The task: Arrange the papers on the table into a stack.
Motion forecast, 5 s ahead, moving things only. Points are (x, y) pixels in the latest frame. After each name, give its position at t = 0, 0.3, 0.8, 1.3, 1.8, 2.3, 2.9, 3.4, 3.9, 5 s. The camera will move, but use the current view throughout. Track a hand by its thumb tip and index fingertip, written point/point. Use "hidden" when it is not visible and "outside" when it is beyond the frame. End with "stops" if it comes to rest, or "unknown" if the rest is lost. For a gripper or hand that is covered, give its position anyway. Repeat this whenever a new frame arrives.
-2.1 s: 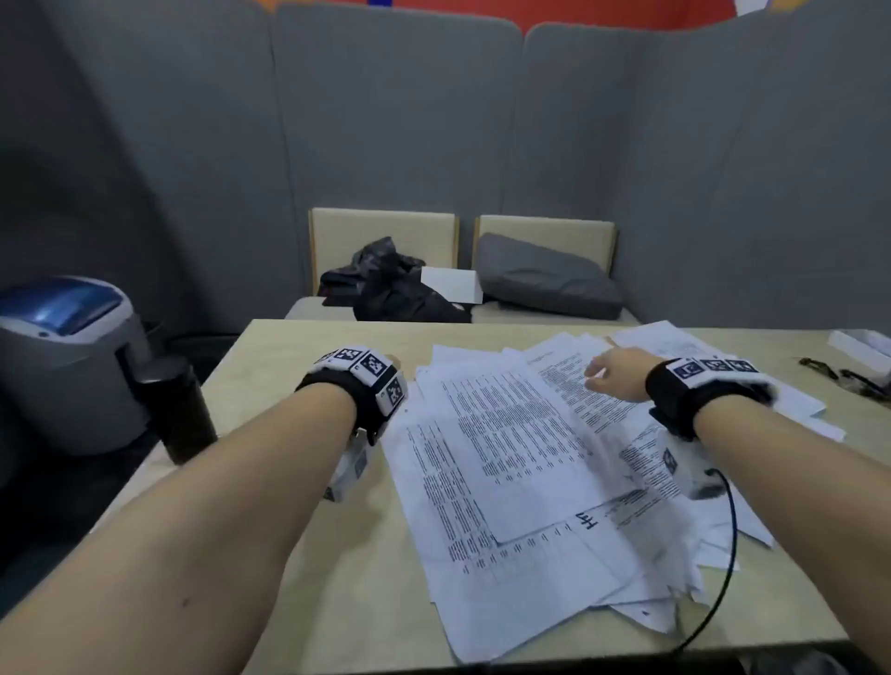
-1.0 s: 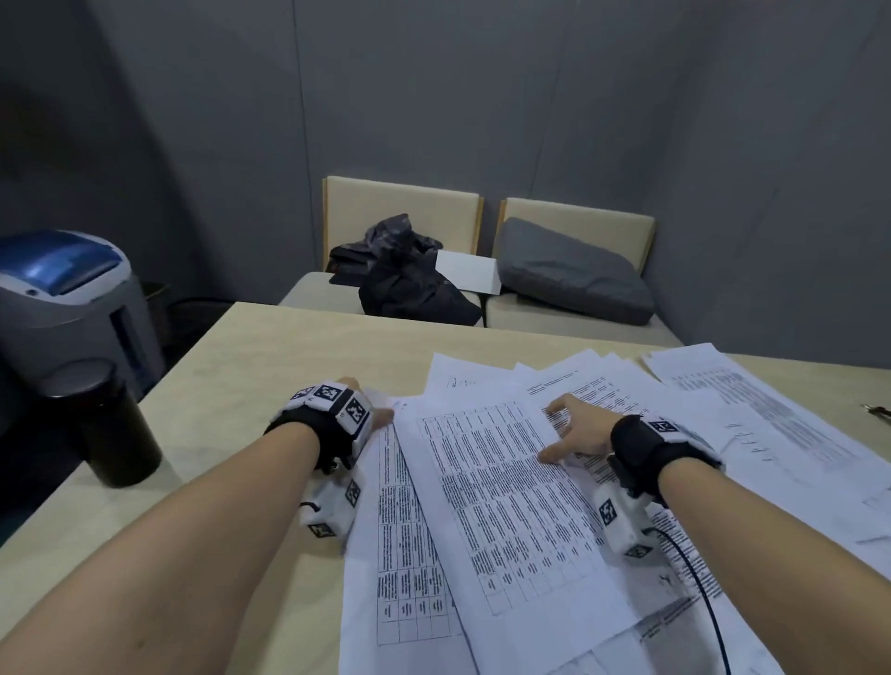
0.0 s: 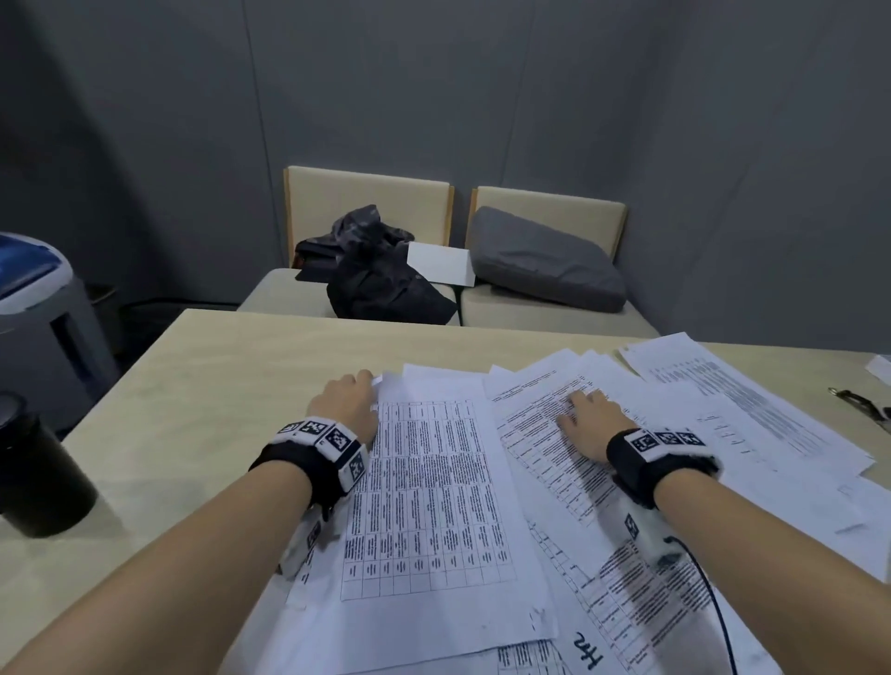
printed sheets with tables: (557, 438) (568, 442) (545, 446) (528, 442) (631, 501) (615, 528) (613, 518) (655, 408) (621, 484) (664, 310)
right hand: (558, 415)/(570, 406) (600, 411)/(654, 396) (555, 417)/(625, 385) (541, 410)/(575, 367) (676, 462)/(705, 453) (637, 491)/(679, 437) (645, 483)/(671, 451) (718, 369)/(723, 384) (681, 469)/(715, 492) (719, 343)/(715, 337)

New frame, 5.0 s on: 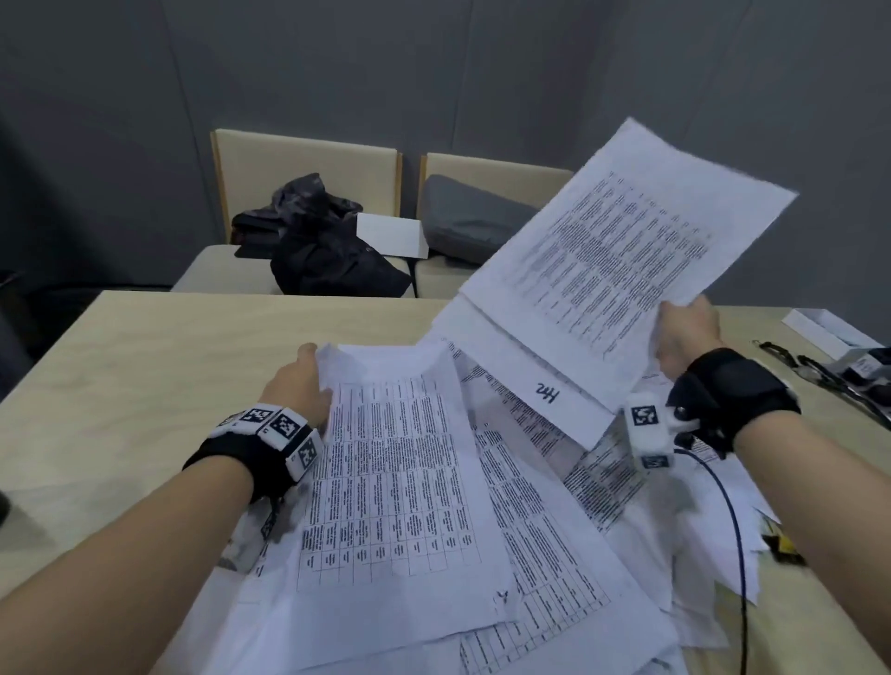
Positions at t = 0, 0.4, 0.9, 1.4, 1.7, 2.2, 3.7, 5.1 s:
stack of printed papers: (390, 484) (326, 486) (333, 463) (324, 452) (324, 442) (373, 466) (351, 467) (351, 467)
printed sheets with tables: (613, 271) (425, 411) hidden hidden hidden hidden hidden hidden
printed sheet with table: (543, 543) (543, 543) (530, 533) (520, 481) (554, 316) (401, 475) hidden hidden
bunch of printed sheets: hidden hidden hidden hidden hidden hidden (532, 398) (551, 439)
left hand: (324, 387)/(310, 348) (304, 363)/(281, 409) (247, 441)/(222, 437) (243, 419)/(227, 420) (229, 407)/(228, 413) (312, 374)/(269, 408) (284, 403)/(279, 416) (288, 401)/(279, 408)
right hand: (663, 301)/(659, 296) (488, 392)/(478, 380) (472, 435)/(506, 390) (512, 374)/(513, 376) (633, 254)/(639, 250) (440, 376)/(452, 354) (564, 395)/(567, 380) (595, 455)/(575, 446)

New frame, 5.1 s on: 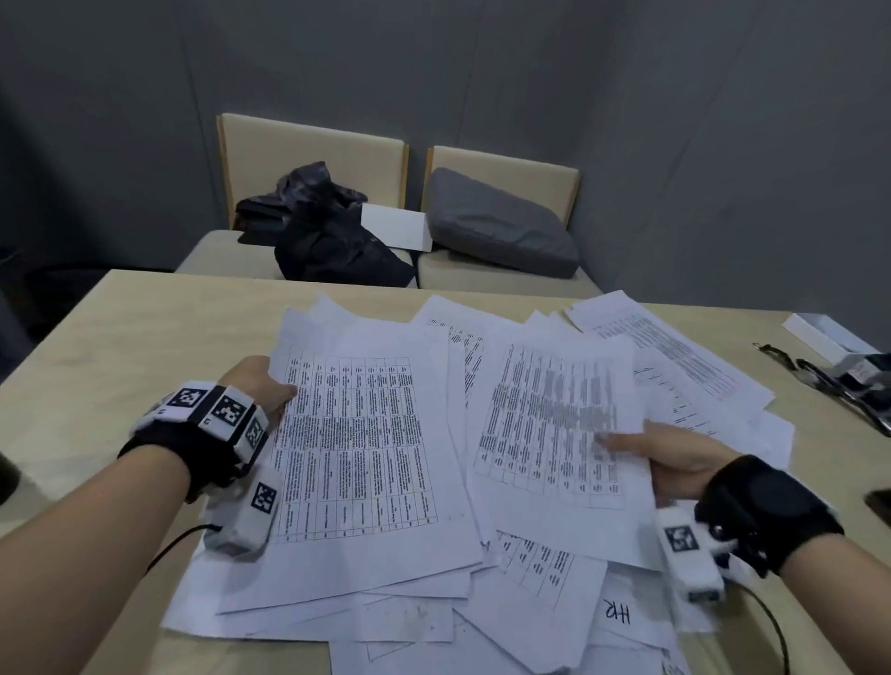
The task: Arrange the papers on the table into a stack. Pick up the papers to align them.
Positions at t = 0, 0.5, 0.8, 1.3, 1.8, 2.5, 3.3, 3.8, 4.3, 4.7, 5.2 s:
stack of printed papers: (355, 452) (357, 451) (354, 450) (335, 454) (376, 456) (341, 326) (400, 275) (413, 279) (448, 260) (434, 257) (451, 226)
bunch of printed sheets: (554, 431) (502, 395) (532, 356) (722, 297) (442, 399) hidden hidden hidden hidden hidden hidden
left hand: (294, 386)/(285, 392) (295, 387)/(287, 395) (287, 383)/(278, 389) (279, 388)/(265, 391) (305, 341)/(273, 391) (311, 279)/(311, 225) (327, 253)/(289, 210) (346, 229)/(344, 210) (407, 231)/(393, 192) (414, 201)/(405, 201) (307, 217)/(232, 189)
right hand: (598, 446)/(577, 439) (525, 398)/(528, 395) (582, 366)/(583, 362) (759, 319)/(735, 316) (496, 391)/(495, 385) (480, 328)/(498, 317) (476, 250)/(474, 227) (500, 237)/(504, 210) (529, 194)/(542, 174) (503, 171)/(530, 74) (578, 221)/(576, 208)

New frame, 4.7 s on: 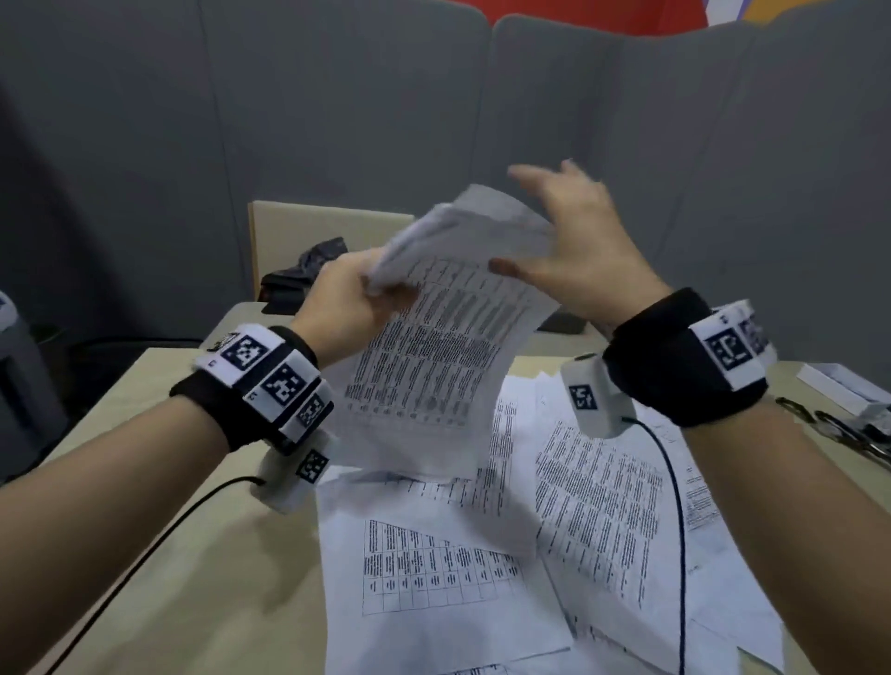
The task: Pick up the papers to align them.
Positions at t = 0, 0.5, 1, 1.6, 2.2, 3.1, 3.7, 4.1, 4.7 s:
stack of printed papers: (434, 334) (450, 303) (421, 383) (432, 392) (434, 379) (429, 382) (396, 325) (415, 304) (410, 331)
left hand: (415, 286)/(408, 286) (324, 302)/(260, 279) (320, 364)/(321, 353) (318, 356)/(304, 335) (318, 368)/(318, 351) (329, 381)/(326, 365) (293, 325)/(254, 313) (334, 291)/(336, 277) (341, 341)/(348, 337)
right hand: (491, 259)/(510, 181) (564, 296)/(563, 283) (529, 352)/(529, 351) (536, 372)/(546, 350) (544, 376)/(537, 368) (532, 369)/(557, 352) (444, 282)/(451, 280) (488, 290)/(487, 269) (485, 344)/(481, 333)

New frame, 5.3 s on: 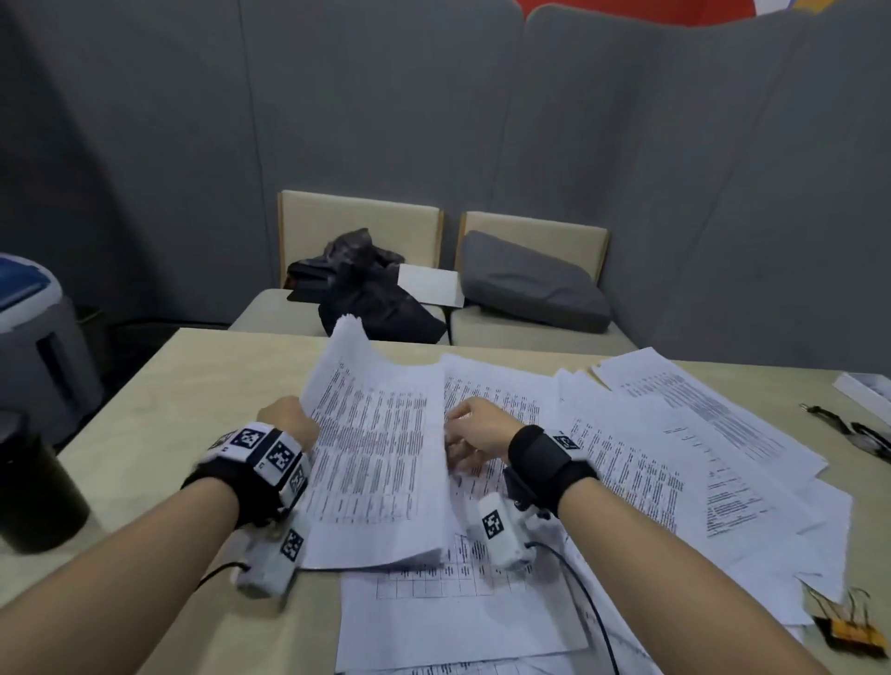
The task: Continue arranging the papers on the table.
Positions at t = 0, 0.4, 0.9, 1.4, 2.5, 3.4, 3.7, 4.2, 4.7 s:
stack of printed papers: (373, 452) (365, 463) (370, 469) (372, 468) (375, 469) (348, 464) (348, 488) (380, 491) (435, 481)
loose bunch of printed sheets: (487, 452) (487, 452) (500, 463) (495, 465) (493, 457) (609, 360) (477, 456) (492, 450) (506, 444)
left hand: (307, 422)/(303, 429) (312, 435)/(276, 425) (317, 444)/(284, 427) (315, 447)/(284, 426) (313, 447)/(285, 422) (286, 437)/(294, 430) (323, 412)/(325, 444) (317, 456)/(311, 457) (326, 482)/(318, 468)
right hand: (452, 429)/(453, 429) (629, 452)/(663, 461) (596, 429)/(629, 430) (523, 430)/(550, 421) (496, 459)/(501, 455) (663, 371)/(642, 366) (517, 442)/(517, 436) (561, 441)/(562, 451) (574, 461)/(564, 460)

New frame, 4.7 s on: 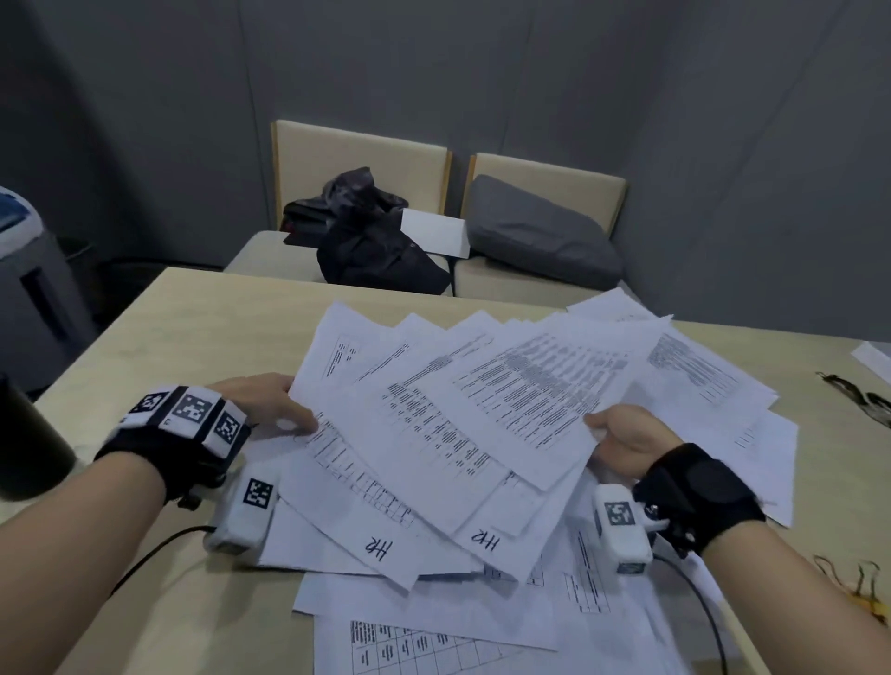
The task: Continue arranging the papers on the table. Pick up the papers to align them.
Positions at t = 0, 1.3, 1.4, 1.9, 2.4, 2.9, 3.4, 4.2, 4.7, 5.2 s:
stack of printed papers: (439, 438) (458, 241) (454, 202) (458, 270) (471, 274) (470, 264) (457, 303) (438, 358) stops
left hand: (325, 437)/(317, 422) (380, 263)/(390, 233) (391, 234)/(385, 207) (429, 280)/(406, 250) (408, 279)/(394, 264) (409, 307)/(400, 285) (377, 241)/(397, 243) (325, 301)/(307, 281) (302, 319)/(281, 297) (302, 332)/(292, 323)
right hand: (583, 423)/(572, 421) (533, 259)/(527, 242) (527, 235)/(521, 214) (516, 288)/(521, 278) (549, 296)/(562, 282) (529, 300)/(529, 289) (592, 233)/(610, 176) (575, 349)/(573, 342) (579, 378)/(573, 358) (571, 369)/(597, 351)

